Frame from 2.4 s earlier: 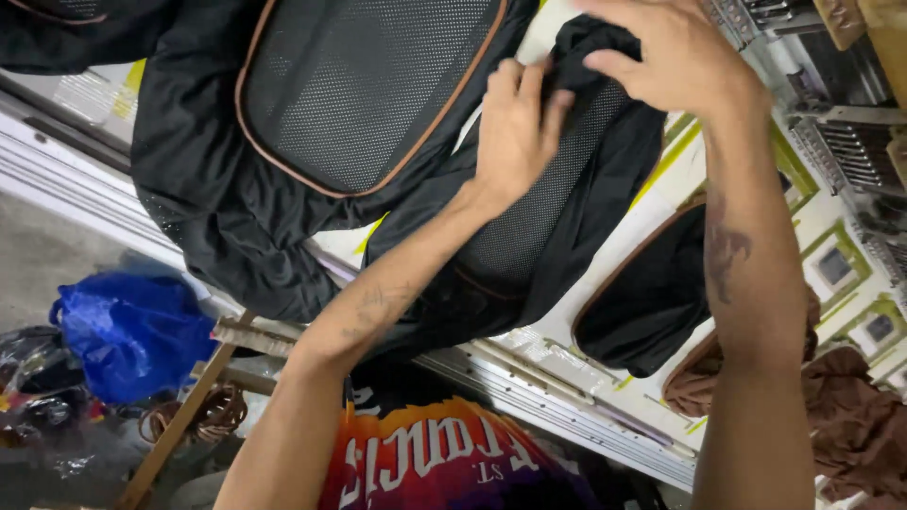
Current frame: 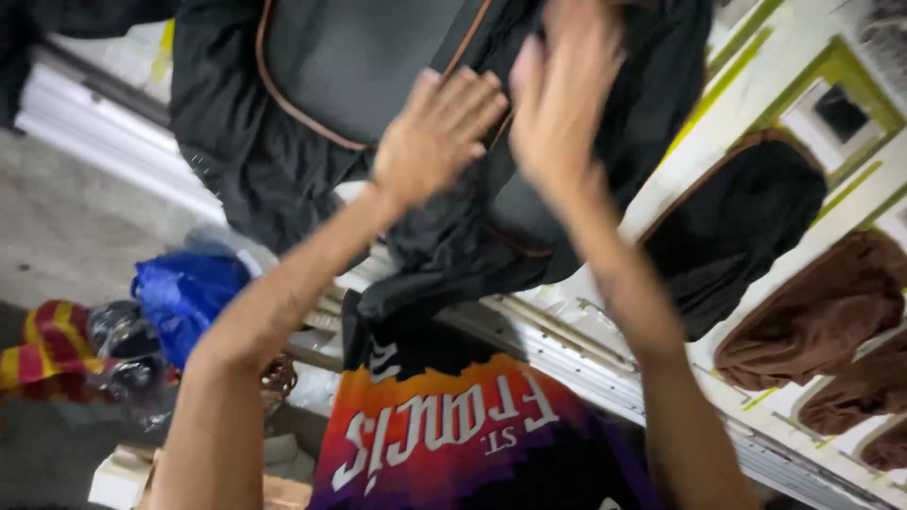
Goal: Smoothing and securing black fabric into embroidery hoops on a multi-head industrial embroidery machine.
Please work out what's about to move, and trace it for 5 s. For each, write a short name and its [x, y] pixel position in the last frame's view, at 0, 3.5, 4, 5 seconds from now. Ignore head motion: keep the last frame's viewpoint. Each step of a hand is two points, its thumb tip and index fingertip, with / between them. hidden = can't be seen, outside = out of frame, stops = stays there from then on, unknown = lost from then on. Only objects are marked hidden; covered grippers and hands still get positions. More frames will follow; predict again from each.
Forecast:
black fabric piece with mesh panel: [546, 163] [601, 125] [597, 128] [584, 147]
right hand: [531, 52]/[555, 8] [664, 196]/[673, 218] [602, 263]/[612, 257] [561, 231]/[614, 211]

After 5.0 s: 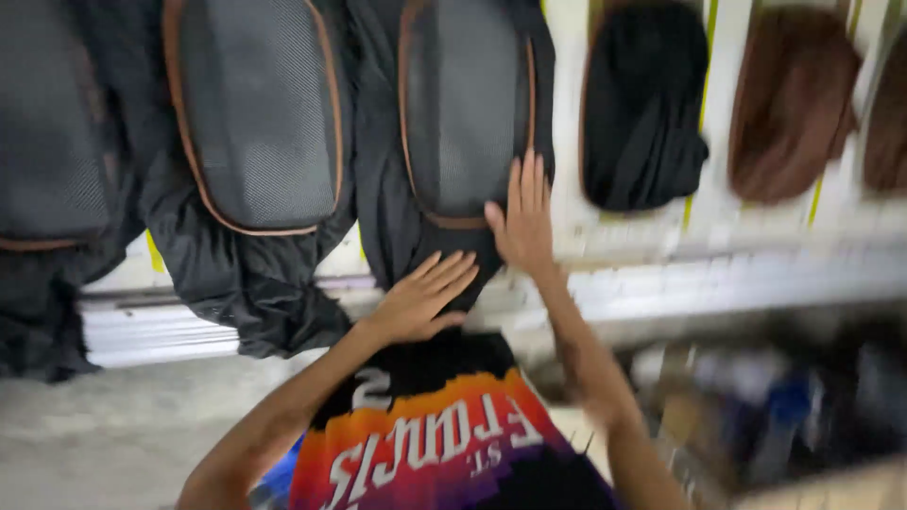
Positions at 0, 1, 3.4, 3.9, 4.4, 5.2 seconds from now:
black fabric piece with mesh panel: [456, 135] [461, 114] [448, 123] [450, 122] [476, 121] [459, 118]
left hand: [471, 314]/[482, 267] outside unknown
right hand: [489, 203]/[517, 161] outside outside outside unknown

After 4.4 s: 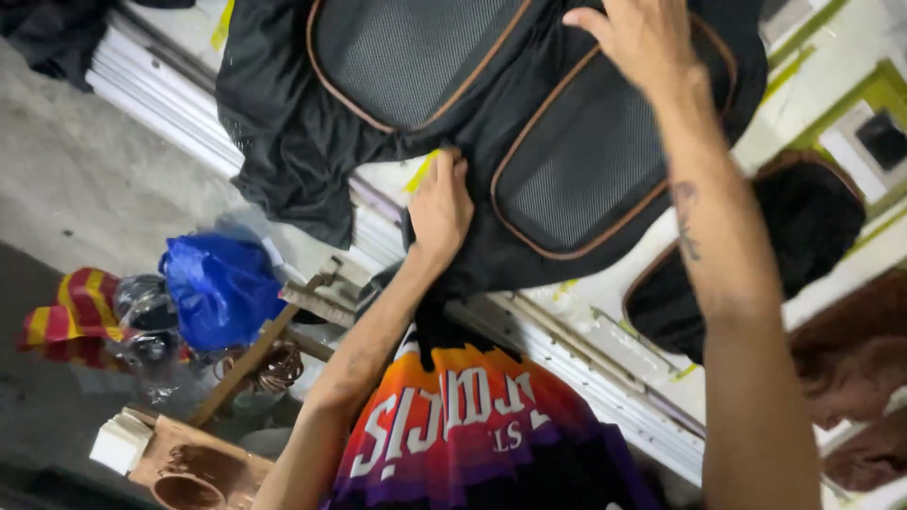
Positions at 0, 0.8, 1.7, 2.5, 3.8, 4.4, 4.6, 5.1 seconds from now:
black fabric piece with mesh panel: [595, 153] [585, 136] [577, 141] [559, 149] stops
black fabric piece with mesh panel: [787, 234] [787, 234] [787, 234] [787, 234] [774, 326] [764, 270] [770, 237] [741, 265]
left hand: [463, 171]/[460, 164] [491, 296]/[512, 260] [797, 72]/[770, 73] [700, 130]/[700, 131] [894, 356]/outside [738, 293]/[715, 266] [794, 340]/[762, 296] [727, 296]/[714, 268]

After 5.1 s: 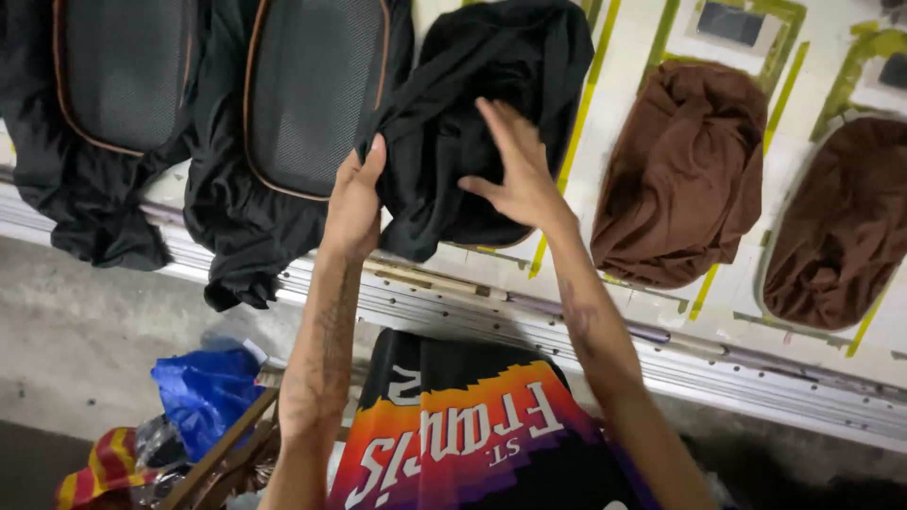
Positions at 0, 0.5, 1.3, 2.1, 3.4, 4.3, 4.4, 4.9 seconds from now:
black fabric piece with mesh panel: [475, 127] [472, 145] [456, 146] [472, 166] [506, 147] [486, 152] [499, 156] [487, 157]
left hand: [378, 134]/[391, 125] [354, 227]/[353, 221] [373, 315]/[381, 308] [423, 318]/[414, 286] [378, 259]/[378, 237] [382, 207]/[370, 201] [378, 208]/[372, 206] [379, 222]/[362, 210]
right hand: [478, 176]/[484, 120] [554, 53]/[568, 9] outside [492, 259]/[475, 217] outside [468, 37]/[419, 20] [479, 42]/[443, 43] [403, 16]/[405, 16]

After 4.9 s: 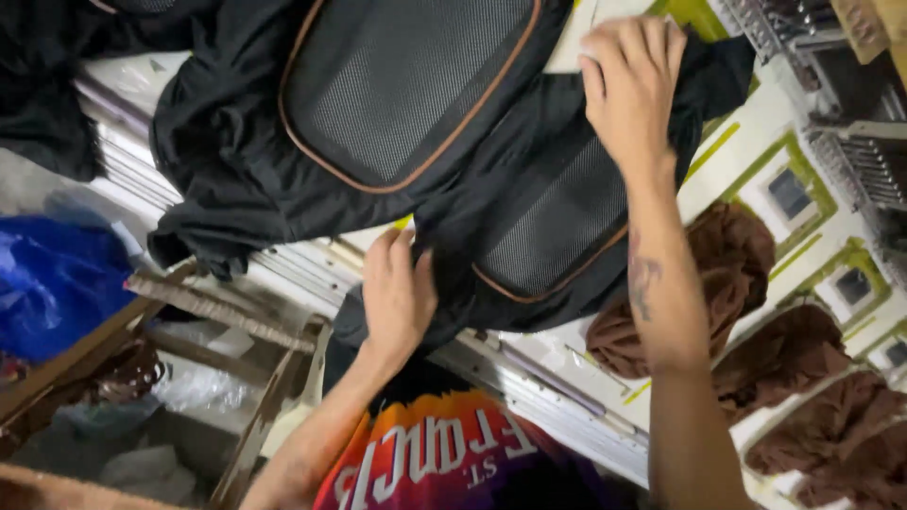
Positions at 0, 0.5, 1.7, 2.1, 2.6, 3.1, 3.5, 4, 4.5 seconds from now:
black fabric piece with mesh panel: [556, 213] [571, 198] [589, 187] [587, 184] [571, 184] [583, 169] [570, 177] [577, 187] [592, 193]
left hand: [432, 250]/[418, 228] [533, 184]/[534, 150] [660, 33]/[691, 1] outside/[655, 3] outside [666, 37]/outside outside [449, 201]/[442, 204] [472, 252]/[464, 192]
right hand: [585, 49]/[586, 49] [607, 66]/[616, 55] [739, 69]/[756, 51] [712, 58]/[751, 22] [696, 85]/[710, 27] [671, 50]/[701, 8] [660, 36]/outside [550, 64]/[562, 55] [481, 206]/[515, 161]

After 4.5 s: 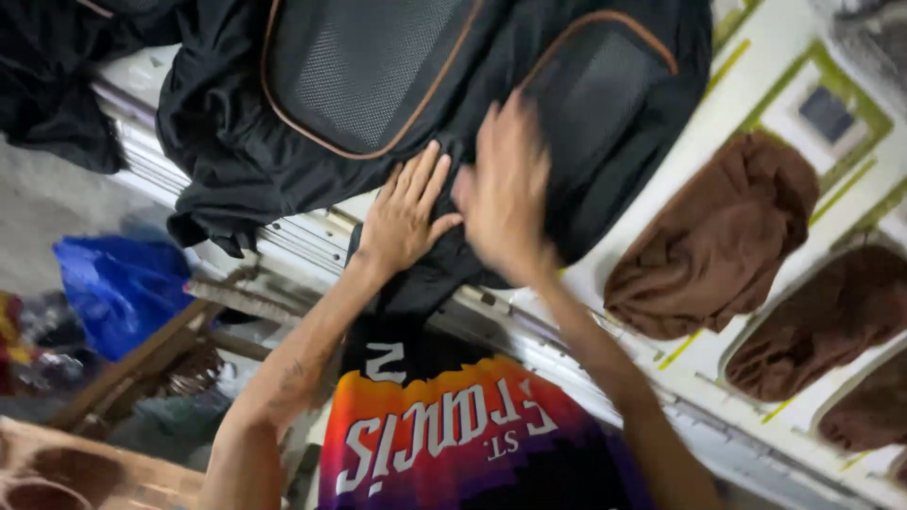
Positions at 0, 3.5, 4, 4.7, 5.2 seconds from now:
black fabric piece with mesh panel: [574, 142] [575, 117] [588, 105] [583, 161] [568, 151]
right hand: [458, 169]/[486, 117] [707, 109]/[703, 127] [635, 155]/[674, 138] [585, 234]/[638, 202] [632, 66]/[639, 21]

